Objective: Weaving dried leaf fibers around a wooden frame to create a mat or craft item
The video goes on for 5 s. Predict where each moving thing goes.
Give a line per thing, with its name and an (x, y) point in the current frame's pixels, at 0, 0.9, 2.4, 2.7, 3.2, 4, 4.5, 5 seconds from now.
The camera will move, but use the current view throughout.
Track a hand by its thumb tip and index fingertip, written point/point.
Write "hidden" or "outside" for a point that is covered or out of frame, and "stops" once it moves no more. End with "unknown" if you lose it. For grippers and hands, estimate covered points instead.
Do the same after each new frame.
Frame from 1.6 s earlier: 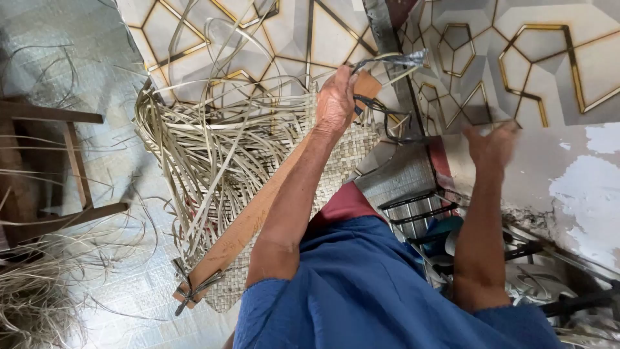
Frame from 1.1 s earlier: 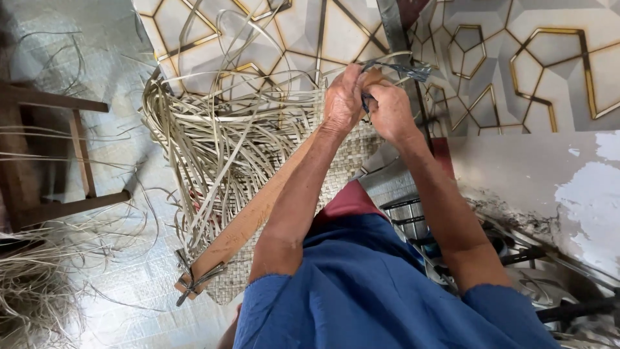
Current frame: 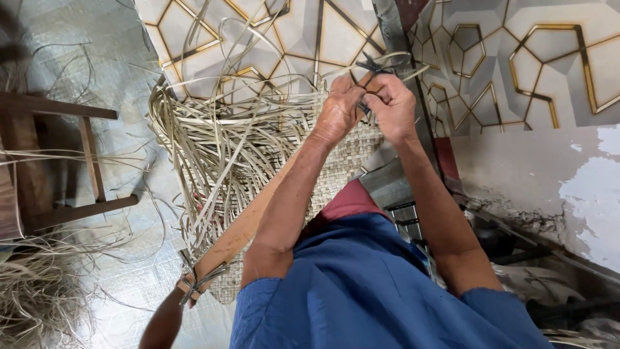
dark plastic tying cord: (364, 101) (363, 104) (353, 103) (357, 108) (358, 106) (376, 106) (371, 101) (364, 96)
left hand: (374, 95)/(376, 91) (365, 106)/(359, 105) (341, 106)/(324, 117) (360, 98)/(342, 102) (351, 101)/(343, 105) (371, 113)/(365, 107) (369, 103)/(353, 111) (367, 100)/(361, 106)
right hand: (365, 94)/(367, 85) (362, 99)/(363, 99) (366, 113)/(373, 115) (368, 113)/(373, 114) (369, 114)/(372, 116) (381, 121)/(380, 120) (449, 18)/(420, 23) (367, 106)/(365, 102)

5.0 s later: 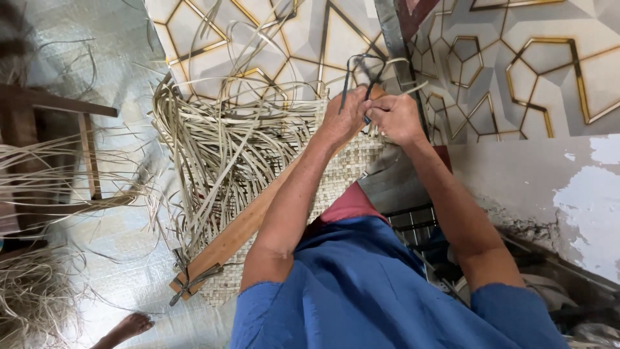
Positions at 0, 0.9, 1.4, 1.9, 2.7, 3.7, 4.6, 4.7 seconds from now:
woven leaf mat clamped in wooden slats: (268, 197) (268, 197) (268, 197) (268, 197) (273, 197) (244, 220) (253, 225) (251, 228)
dark plastic tying cord: (367, 101) (363, 100) (364, 106) (365, 105) (365, 112) (331, 132) (334, 142) (331, 146)
left hand: (370, 104)/(363, 110) (362, 113)/(369, 102) (366, 115)/(367, 109) (366, 115)/(364, 112) (356, 137)/(357, 132) (185, 314)/(193, 315) (184, 289)/(187, 278) (185, 288)/(189, 276)
right hand: (369, 110)/(367, 106) (368, 113)/(368, 114) (370, 113)/(367, 109) (367, 115)/(375, 113) (380, 99)/(391, 103) (290, 223)/(271, 219) (282, 220)/(259, 205) (274, 230)/(258, 212)

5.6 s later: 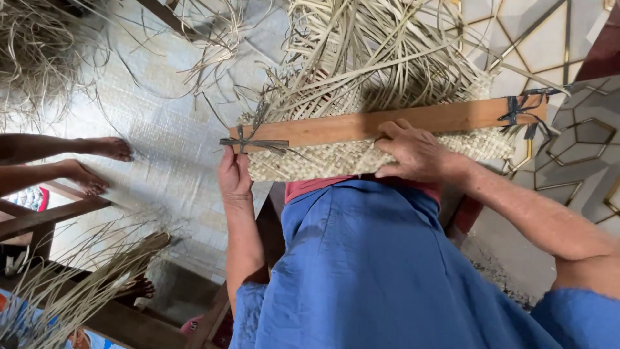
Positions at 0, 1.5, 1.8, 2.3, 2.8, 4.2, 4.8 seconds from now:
woven leaf mat clamped in wooden slats: (383, 122) (415, 49) (432, 57) (430, 45) (446, 57) (436, 53) (446, 64)
left hand: (225, 142)/(238, 130) (330, 168)/(337, 143) (346, 184)/(343, 158) (340, 188)/(332, 170) (339, 199)/(331, 175) (340, 211)/(333, 189) (333, 213)/(331, 199)
right hand: (376, 175)/(382, 153) outside outside (473, 95)/(471, 77) (426, 79)/(437, 82) (444, 91)/(447, 81) (506, 52)/(498, 55)

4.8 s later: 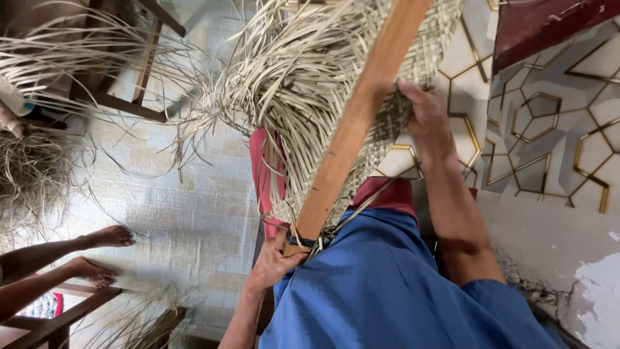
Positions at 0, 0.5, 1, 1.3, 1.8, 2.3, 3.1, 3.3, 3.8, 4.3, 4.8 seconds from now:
woven leaf mat clamped in wooden slats: (363, 97) (377, 99) (377, 93) (385, 94) (374, 91) (320, 96) (320, 113) (314, 115) (311, 119) (313, 117) (315, 116)
left hand: (305, 254)/(301, 241) (301, 255)/(301, 243) (292, 250)/(291, 233) (298, 244)/(276, 228) (303, 243)/(286, 228) (301, 223)/(280, 206) (269, 231)/(290, 217) (279, 226)/(277, 220) (299, 225)/(277, 240) (303, 230)/(288, 238) (303, 233)/(291, 237)
right hand: (397, 80)/(394, 83) (434, 41)/(425, 43) (441, 42)/(430, 55) (456, 46)/(446, 62) (439, 29)/(439, 27) (357, 132)/(359, 127) (321, 116)/(321, 115) (314, 118)/(315, 122) (313, 123)/(314, 117) (313, 129)/(314, 119) (311, 129)/(313, 122)

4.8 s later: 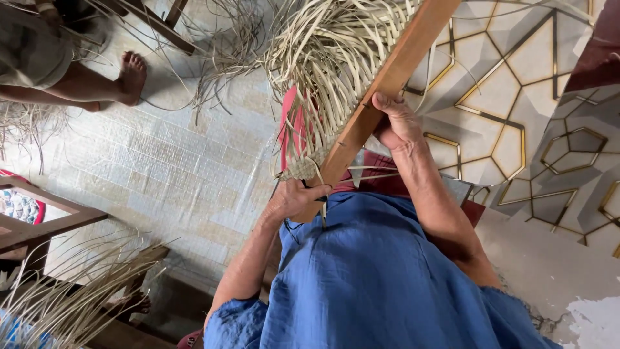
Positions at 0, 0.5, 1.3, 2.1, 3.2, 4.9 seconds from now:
woven leaf mat clamped in wooden slats: (378, 82) (301, 77) (237, 61) (230, 50) (202, 26) (288, 12)
left hand: (325, 201)/(310, 202) (278, 190)/(264, 196) (104, 145)/(128, 87) (265, 186)/(275, 167) (292, 92)/(310, 98) outside
right hand: (373, 94)/(374, 88) (324, 24)/(327, 13) (215, 20)/outside outside outside outside

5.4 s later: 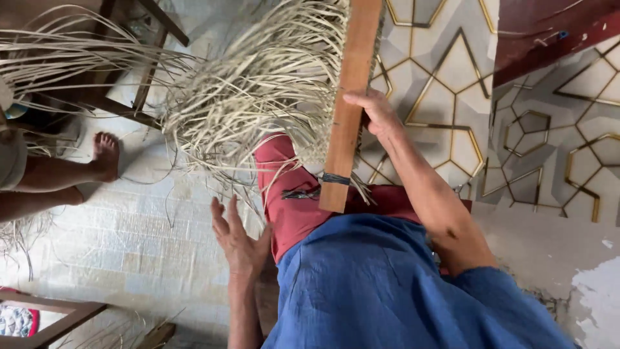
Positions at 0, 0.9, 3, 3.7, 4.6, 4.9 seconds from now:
woven leaf mat clamped in wooden slats: (344, 87) (314, 102) (345, 128) (345, 136) (344, 135) (352, 128)
left hand: (276, 229)/(234, 195) (335, 220)/(317, 214) (355, 226)/(338, 215) (303, 199)/(302, 202) (297, 194)/(302, 186) (327, 187)/(322, 189)
right hand: (338, 97)/(344, 91) (309, 110)/(312, 101) unknown

